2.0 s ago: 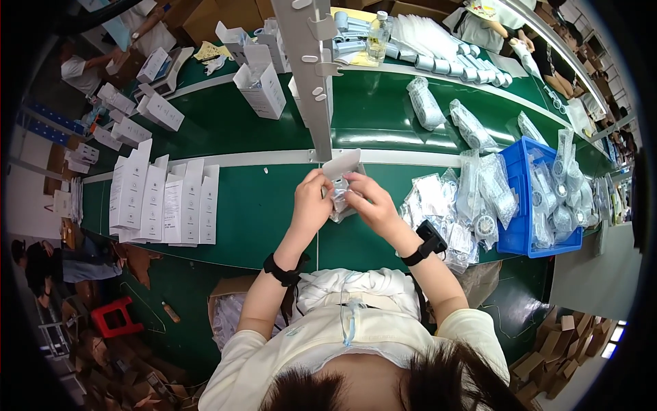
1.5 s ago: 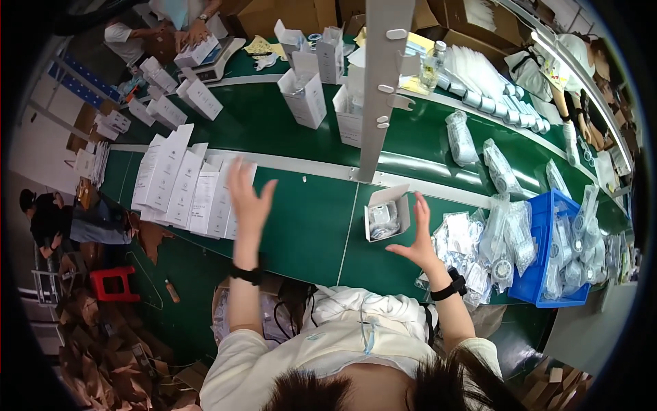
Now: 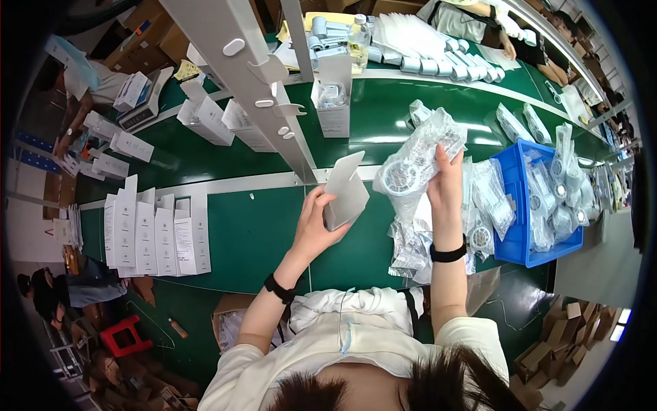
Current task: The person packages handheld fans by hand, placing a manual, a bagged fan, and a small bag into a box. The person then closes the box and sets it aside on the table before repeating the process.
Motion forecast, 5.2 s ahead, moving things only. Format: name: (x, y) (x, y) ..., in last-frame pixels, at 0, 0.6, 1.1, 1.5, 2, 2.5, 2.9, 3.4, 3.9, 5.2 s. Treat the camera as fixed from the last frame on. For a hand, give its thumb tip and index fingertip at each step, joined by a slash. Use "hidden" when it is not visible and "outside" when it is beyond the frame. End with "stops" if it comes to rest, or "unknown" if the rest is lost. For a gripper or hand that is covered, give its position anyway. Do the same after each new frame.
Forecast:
white fan box: (346, 195) (324, 199) (327, 218) (328, 218) (324, 216) (322, 216) (327, 222) (356, 202) (426, 94) (410, 111)
white fan box: (126, 224) (126, 224) (126, 224) (126, 224) (126, 224) (126, 224) (126, 224) (134, 218) (314, 229) (341, 201)
bagged handheld fan: (419, 159) (337, 208) (333, 225) (334, 220) (323, 212) (325, 212) hidden hidden hidden hidden
bagged handheld fan: (421, 113) (421, 113) (421, 113) (421, 113) (421, 113) (421, 113) (421, 113) (421, 113) (421, 113) (366, 177)
small clear accessory bag: hidden hidden (423, 200) (422, 203) (329, 228) (319, 238) (321, 229) (355, 205) (427, 87) (411, 100)
left hand: (346, 228)/(330, 194) (346, 225)/(309, 212) (333, 241)/(322, 220) (329, 230)/(323, 222) (314, 220)/(312, 213) (316, 222)/(313, 216) (266, 216)/(259, 207) (139, 253)/(116, 227) (305, 263)/(290, 232) (364, 213)/(339, 202)
right hand: (433, 146)/(448, 130) (353, 210)/(355, 190) (422, 202)/(422, 185) (424, 194)/(422, 184) (355, 217)/(351, 214) (341, 250)/(334, 238) (342, 251)/(341, 240) (358, 226)/(375, 180) (421, 95)/(450, 84) (350, 182)/(379, 164)

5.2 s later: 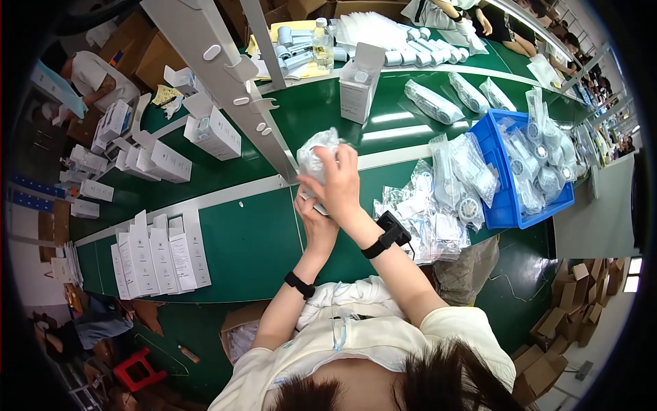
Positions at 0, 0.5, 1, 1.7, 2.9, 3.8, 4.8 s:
white fan box: (313, 193) (317, 205) (322, 204) (328, 199) (360, 94) (316, 90) (316, 90)
bagged handheld fan: (320, 156) (321, 211) (322, 209) hidden hidden hidden hidden
small clear accessory bag: hidden (426, 179) (394, 159) (330, 205) (354, 94) hidden hidden
left hand: (341, 204)/(312, 196) (326, 228)/(301, 205) (314, 209)/(307, 207) (315, 205)/(312, 202) (333, 225)/(332, 218) (130, 298)/(129, 301) (181, 264)/(173, 258)
right hand: (318, 172)/(341, 150) (427, 174)/(420, 161) (412, 155)/(415, 150) (337, 231)/(330, 221) (360, 112)/(372, 76) (359, 215)/(356, 193) (241, 232)/(258, 207)

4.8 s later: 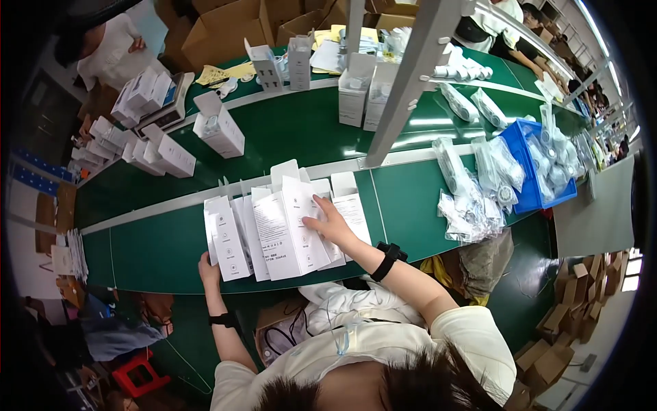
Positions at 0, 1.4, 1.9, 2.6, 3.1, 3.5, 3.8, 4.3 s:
white fan box: (351, 211) (415, 183) (412, 173) (421, 182) (415, 188) (421, 183) (414, 182) (440, 133)
white fan box: hidden (370, 217) (370, 217) (370, 217) (370, 217) (370, 217) (370, 217) (356, 232)
bagged handheld fan: (460, 103) (443, 109) (490, 122) (449, 174) (439, 179) hidden hidden hidden
small clear accessory bag: hidden hidden hidden (473, 186) (482, 167) (429, 177) (416, 185) (444, 130)
left hand: (216, 258)/(206, 252) (433, 203)/(424, 174) (432, 188)/(414, 170) (429, 201)/(419, 179) (414, 194)/(412, 189) (413, 185)/(410, 181) (406, 189)/(403, 181) (365, 227)/(348, 205)
right hand: (304, 222)/(316, 199) (436, 108)/(439, 98) (473, 128)/(479, 109) (469, 185)/(466, 171) (477, 167)/(480, 164) (452, 170)/(455, 166) (425, 211)/(421, 193) (442, 154)/(440, 124)

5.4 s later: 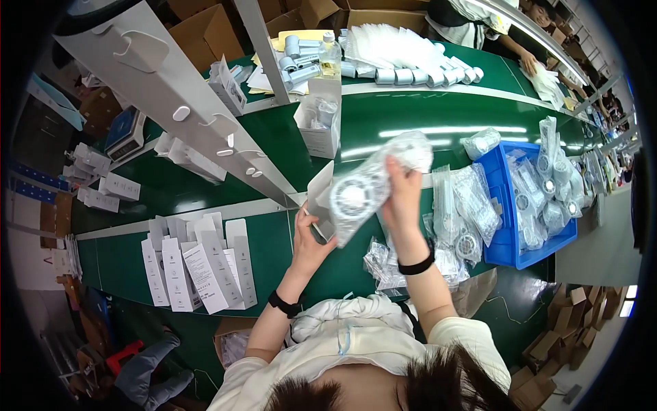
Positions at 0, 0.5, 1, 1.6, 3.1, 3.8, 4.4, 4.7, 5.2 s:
white fan box: (321, 203) (309, 216) (305, 238) (299, 235) (304, 233) (305, 223) (304, 233) (308, 230) (344, 94)
white fan box: (204, 275) (204, 275) (204, 275) (204, 275) (204, 275) (204, 275) (204, 275) (214, 261) (305, 283)
bagged handheld fan: (375, 185) (318, 209) (310, 238) (302, 230) (307, 242) hidden hidden hidden hidden
small clear accessory bag: hidden hidden (378, 256) (351, 233) (333, 250) (297, 234) (302, 237) (306, 235) (345, 89)
left hand: (338, 239)/(313, 219) (323, 243)/(291, 230) (307, 250)/(300, 235) (296, 247)/(287, 231) (300, 256)/(294, 245) (295, 231)/(293, 229) (207, 258)/(175, 253) (235, 277)/(203, 255) (309, 286)/(295, 253)
right hand: (387, 161)/(406, 143) (368, 243)/(372, 223) (377, 248)/(375, 241) (345, 223)/(327, 215) (321, 257)/(305, 220) (303, 244)/(295, 238) (331, 254)/(330, 221) (320, 259)/(324, 212) (343, 121)/(371, 91)

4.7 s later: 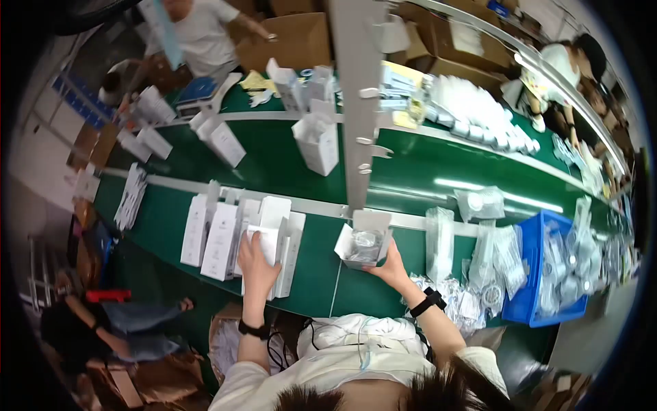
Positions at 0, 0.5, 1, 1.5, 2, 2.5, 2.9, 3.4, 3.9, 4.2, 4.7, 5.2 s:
white fan box: (364, 241) (437, 128) (380, 140) stops
white fan box: (265, 241) (345, 289) (387, 231) (404, 226) (378, 237) (369, 251) (363, 247) (432, 198) (415, 147) stops
white fan box: hidden (272, 259) (272, 259) (272, 259) (272, 259) (272, 259) (272, 259) (273, 264) (319, 264) (385, 246) (389, 230) (371, 255)
bagged handheld fan: (479, 203) (479, 203) (461, 202) (461, 220) (377, 243) (367, 257) hidden hidden hidden hidden hidden hidden
bagged handheld fan: (439, 244) (439, 244) (439, 244) (439, 244) (439, 244) (439, 244) (439, 244) (439, 244) (439, 244) (445, 243) (440, 218) (369, 261)
small clear accessory bag: (363, 245) (435, 126) (421, 130) (421, 130) hidden hidden hidden hidden hidden hidden hidden hidden
small clear accessory bag: hidden hidden hidden (426, 287) (421, 284) (416, 264) (356, 254) (426, 201) (446, 145) (446, 145) hidden hidden
left hand: (277, 264)/(255, 232) (346, 294)/(341, 260) (372, 262)/(370, 222) (401, 256)/(388, 227) (374, 262)/(351, 237) (355, 258)/(351, 249) (346, 243)/(344, 239) (281, 263)/(267, 239) (312, 273)/(299, 248) (378, 270)/(370, 223) (392, 254)/(369, 233) (359, 280)/(340, 252)
right hand: (365, 271)/(383, 229) (420, 154)/(450, 135) (465, 189)/(481, 180) (479, 213)/(498, 201) (412, 275)/(412, 261) (422, 260)/(429, 253) (365, 270)/(359, 257) (420, 225)/(452, 179) (440, 202)/(466, 178) (440, 234)/(453, 213) (415, 221)/(443, 209) (416, 289)/(416, 278)

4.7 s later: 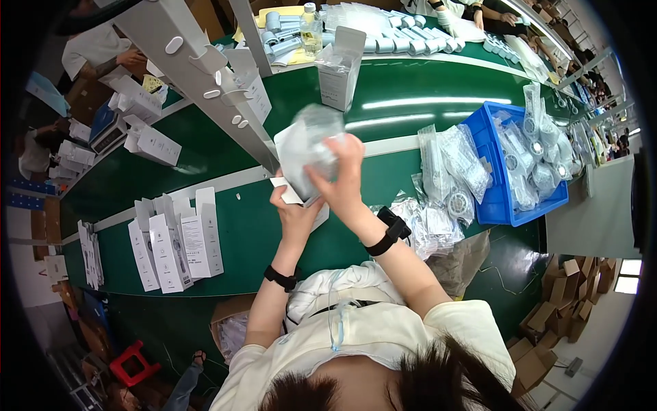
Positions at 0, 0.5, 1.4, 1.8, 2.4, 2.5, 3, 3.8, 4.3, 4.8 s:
white fan box: (300, 177) (288, 211) (275, 225) (279, 216) (367, 80) stops
white fan box: (195, 242) (195, 242) (195, 242) (197, 238) (269, 241) (270, 244) (331, 172) (306, 178) (305, 193) (301, 203)
bagged handheld fan: (316, 144) (294, 217) hidden hidden hidden hidden hidden hidden hidden hidden
bagged handheld fan: (432, 164) (432, 164) (432, 164) (432, 164) (432, 164) (424, 162) (407, 164) (331, 157) (307, 195) (305, 204)
small clear accessory bag: (375, 222) (373, 224) (289, 225) (295, 216) (366, 83) (366, 83) (366, 83) hidden hidden hidden
left hand: (328, 198)/(291, 186) (303, 238)/(270, 217) (285, 218)/(281, 215) (218, 242)/(193, 217) (267, 242)/(246, 215) (270, 243)/(253, 222) (332, 206)/(316, 174) (329, 203)/(294, 190) (316, 222)/(286, 207) (309, 226)/(293, 210)
right hand: (327, 156)/(353, 132) (374, 225)/(369, 213) (313, 234)/(299, 226) (305, 238)/(303, 186) (381, 117)/(406, 89) (404, 146)/(423, 123) (394, 149)/(395, 127) (313, 181)/(328, 153) (372, 186)/(376, 166) (398, 203)/(398, 194)

